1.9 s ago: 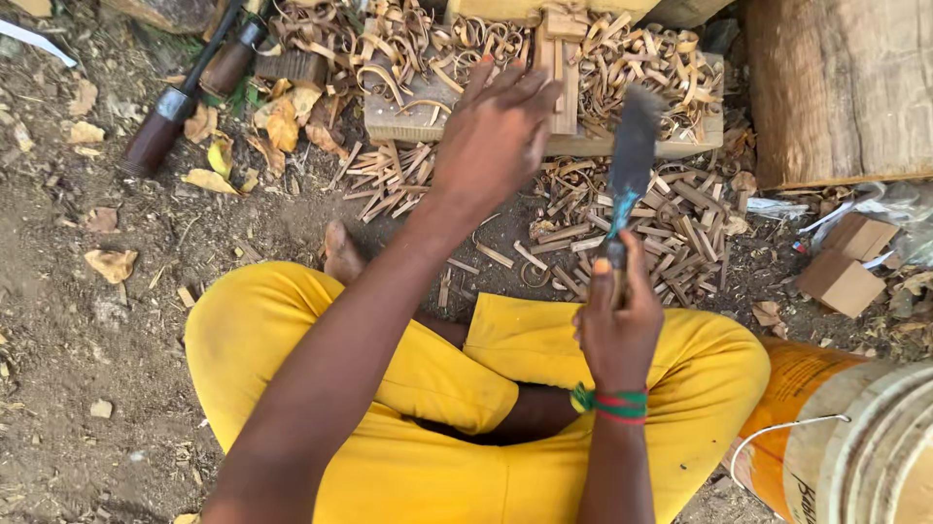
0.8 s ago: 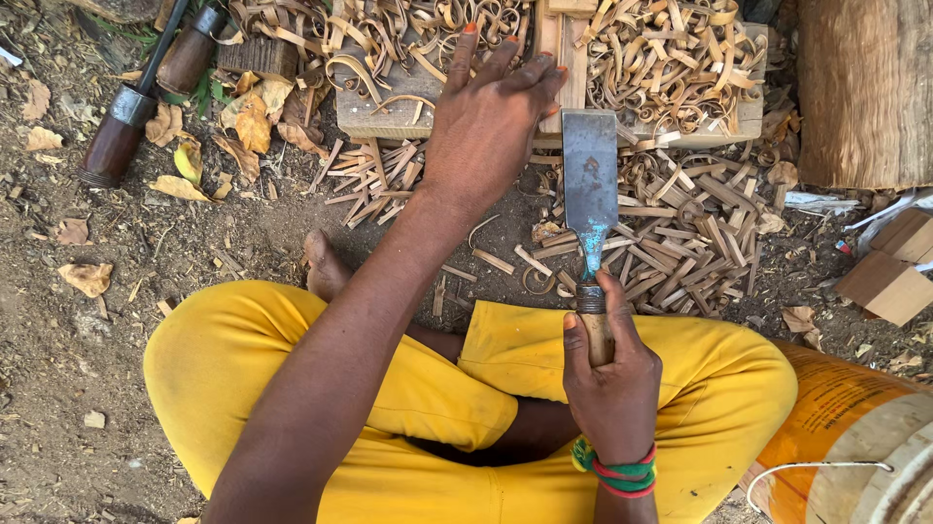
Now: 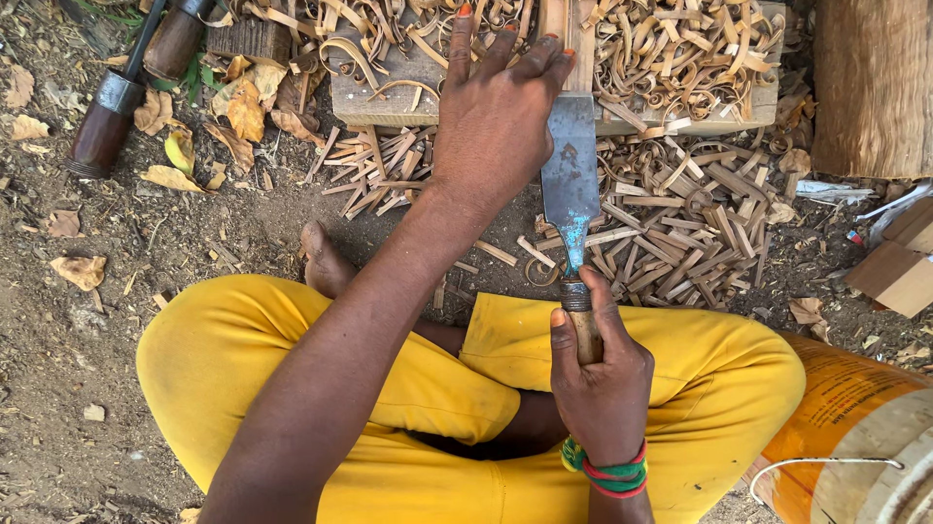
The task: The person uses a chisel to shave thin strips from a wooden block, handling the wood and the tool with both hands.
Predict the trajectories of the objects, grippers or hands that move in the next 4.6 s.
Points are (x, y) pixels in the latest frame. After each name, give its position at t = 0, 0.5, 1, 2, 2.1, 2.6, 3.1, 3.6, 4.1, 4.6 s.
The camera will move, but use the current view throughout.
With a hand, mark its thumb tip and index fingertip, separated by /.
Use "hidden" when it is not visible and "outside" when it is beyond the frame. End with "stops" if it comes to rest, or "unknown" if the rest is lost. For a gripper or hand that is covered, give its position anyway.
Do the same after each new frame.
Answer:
wide flat chisel with wooden handle: (573, 230) (575, 229) (585, 226) (572, 156) (568, 149) (647, 232) (603, 230) (606, 234) (842, 283) (819, 284)
thin wooden strip: (573, 32) (572, 32) (575, 32) hidden hidden (565, 33) (550, 33) (503, 119) hidden hidden
left hand: (517, 108)/(561, 54) (519, 109)/(560, 55) (521, 109)/(559, 53) (574, 111)/(578, 91) (570, 97)/(577, 54) (509, 84)/(569, 33) (550, 23)/outside (496, 136)/(509, 71) (416, 94)/(419, 55) (505, 202)/(528, 184)
right hand: (557, 311)/(586, 270) (559, 311)/(587, 269) (573, 301)/(592, 264) (558, 231)/(576, 179) (550, 212)/(580, 152) (626, 289)/(634, 249) (581, 293)/(600, 257) (588, 299)/(604, 257) (778, 351)/(816, 313) (761, 333)/(810, 305)

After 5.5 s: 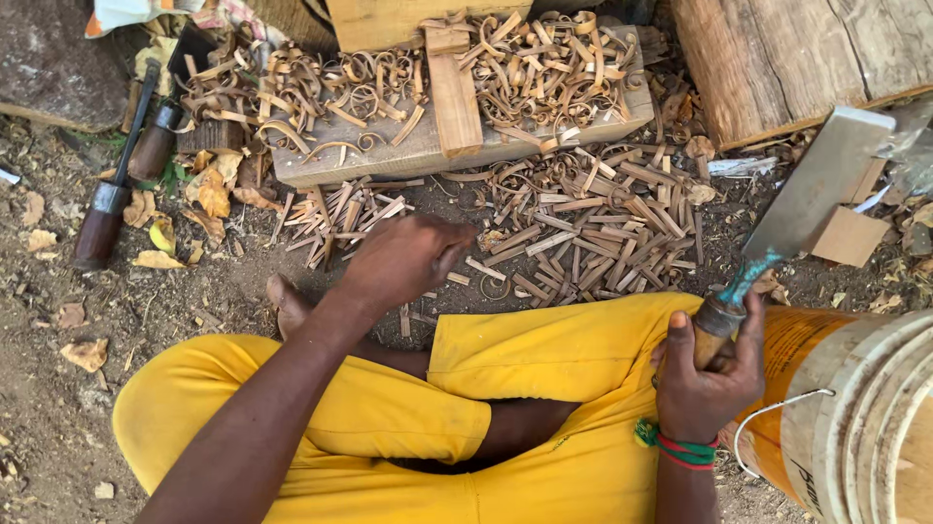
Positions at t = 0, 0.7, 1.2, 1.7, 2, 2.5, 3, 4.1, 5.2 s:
wide flat chisel with wooden handle: (751, 269) (752, 264) (742, 250) (732, 237) (730, 236) (721, 235) (716, 234) stops
left hand: (460, 247)/(476, 240) (625, 207)/(659, 194) (543, 232)/(554, 187) (447, 166)/(457, 130) (433, 129)/(443, 88) (486, 152)/(497, 113) (499, 111)/(513, 76) (507, 132)/(511, 84) (492, 167)/(505, 148)
right hand: (680, 314)/(743, 287) (684, 309)/(738, 282) (678, 301)/(727, 271) (675, 296)/(724, 265) (673, 295)/(723, 264) (667, 296)/(714, 267) (664, 296)/(709, 265) (664, 298)/(713, 271) (663, 298)/(707, 275)

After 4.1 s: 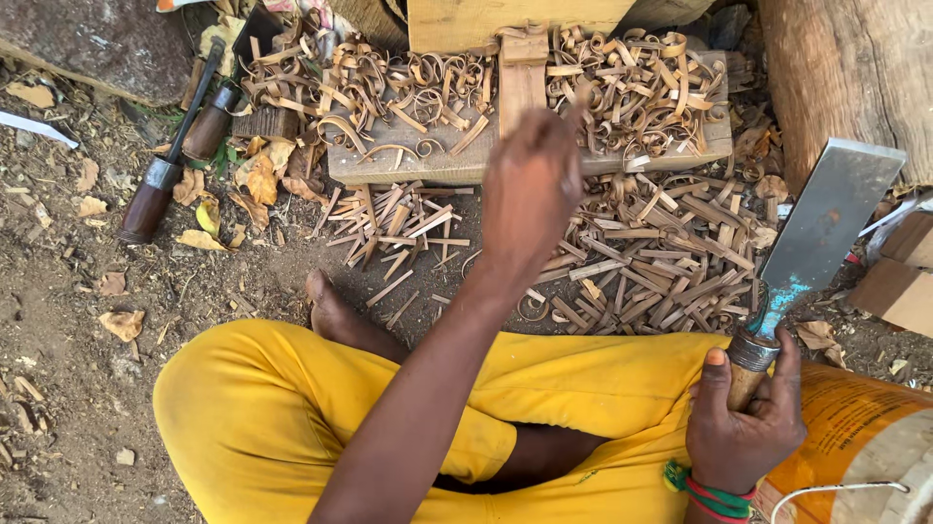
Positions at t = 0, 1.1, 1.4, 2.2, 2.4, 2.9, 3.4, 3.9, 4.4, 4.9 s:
wide flat chisel with wooden handle: (783, 295) (778, 293) (779, 291) (773, 291) (772, 291) (772, 292) (770, 297) (771, 293) (771, 293) (751, 288)
thin wooden strip: hidden (572, 178) (566, 149) (504, 136) (516, 135) (506, 131) (532, 141) (510, 92) (518, 106) (520, 86)
left hand: (573, 156)/(585, 107) (550, 189)/(566, 171) (534, 195)/(551, 164) (508, 151)/(516, 112) (520, 150)/(531, 112) (493, 121)/(492, 72) (525, 139)/(502, 77) (518, 105)/(503, 57) (516, 93)/(504, 80) (515, 151)/(525, 114)

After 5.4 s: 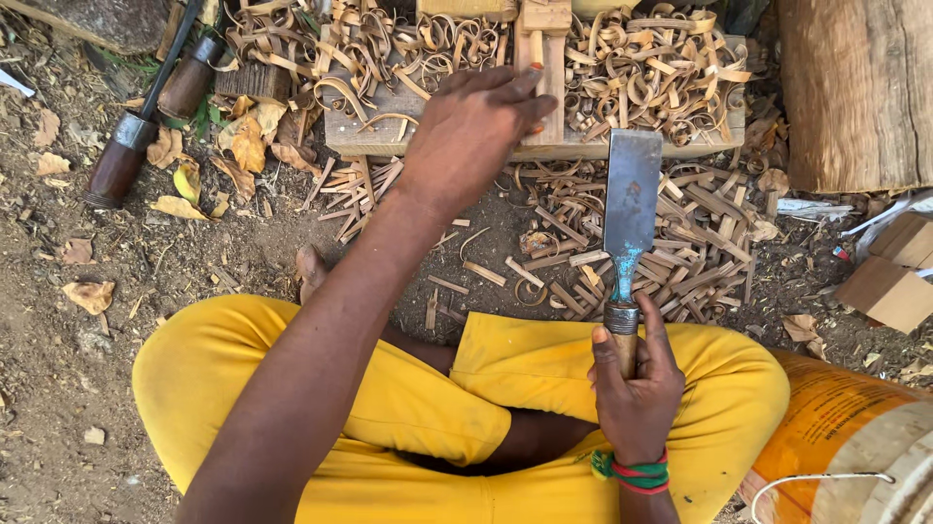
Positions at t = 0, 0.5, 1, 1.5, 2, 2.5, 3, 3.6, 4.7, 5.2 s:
wide flat chisel with wooden handle: (625, 262) (616, 260) (613, 261) (611, 260) (598, 260) (572, 248) (566, 254) (547, 252) (547, 251) (539, 209)
thin wooden strip: (536, 58) (525, 81) (541, 67) (538, 69) (538, 68) (544, 67) (543, 75) (541, 77) (532, 73) (532, 73)
left hand: (515, 124)/(546, 104) (525, 135)/(531, 118) (535, 127)/(551, 97) (527, 133)/(531, 101) (523, 131)/(537, 105) (524, 131)/(546, 100) (492, 126)/(540, 105) (497, 129)/(542, 99) (537, 214)/(545, 171) (543, 181)/(546, 161)
right hand: (598, 332)/(636, 295) (591, 329)/(627, 292) (591, 330)/(624, 294) (588, 329)/(623, 293) (580, 340)/(616, 297) (551, 327)/(587, 276) (547, 335)/(579, 289) (532, 330)/(562, 288) (534, 332)/(553, 283) (519, 281)/(545, 221)

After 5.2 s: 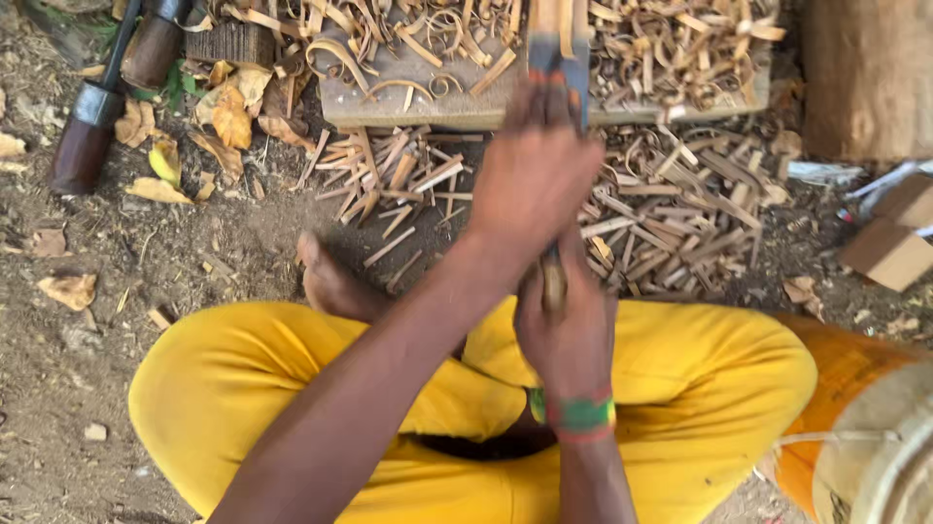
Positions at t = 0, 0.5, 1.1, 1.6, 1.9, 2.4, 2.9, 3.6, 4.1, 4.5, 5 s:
wide flat chisel with wooden handle: (555, 182) (555, 167) (565, 125) (646, 208) (612, 212) (610, 153) (638, 190) (618, 192) (591, 229) (576, 232) (567, 230)
left hand: (558, 151)/(561, 128) (554, 140)/(554, 131) (548, 137)/(577, 69) (509, 47)/(529, 3) (560, 110)/(562, 80) (540, 97)/(552, 73) (533, 101)/(549, 74) (520, 103)/(551, 65) (520, 97)/(558, 69) (519, 103)/(554, 69) (505, 96)/(556, 70)
right hand: (537, 259)/(566, 196) (540, 251)/(569, 194) (540, 211)/(566, 145) (610, 286)/(640, 236) (585, 287)/(613, 249) (591, 238)/(621, 190) (611, 265)/(644, 225) (597, 268)/(628, 227) (575, 309)/(610, 252) (564, 310)/(590, 266) (556, 309)/(581, 267)

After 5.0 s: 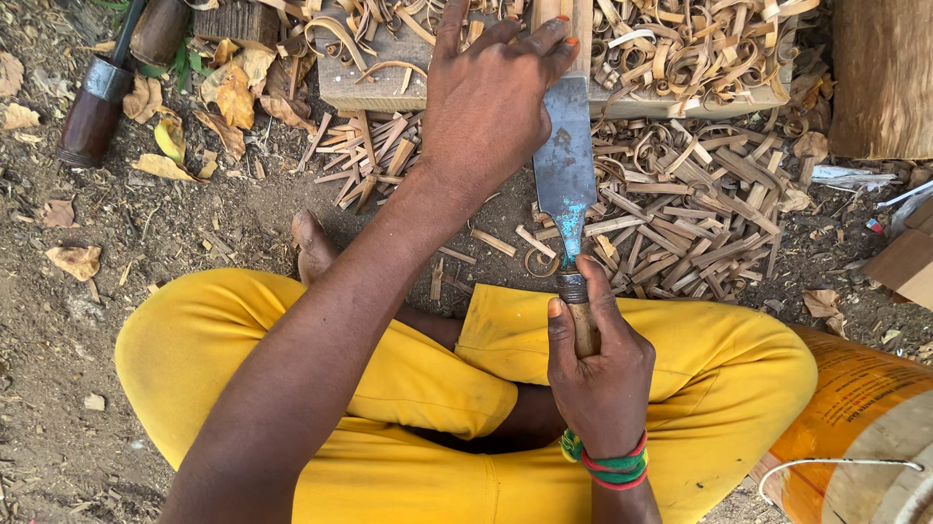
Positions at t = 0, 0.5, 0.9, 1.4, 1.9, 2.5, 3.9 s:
wide flat chisel with wooden handle: (570, 221) (570, 221) (571, 221) (571, 223) (557, 162) (628, 163) (563, 142)
left hand: (513, 82)/(567, 56) (514, 92)/(566, 55) (514, 92)/(567, 55) (551, 134)/(562, 92) (557, 134)/(554, 119) (416, 97)/(452, 51) (557, 97)/(555, 84)
right hand: (555, 302)/(584, 261) (555, 302)/(582, 261) (556, 303)/(583, 262) (556, 305)/(577, 260) (538, 249)/(562, 190) (594, 236)/(617, 187) (543, 230)/(558, 178)

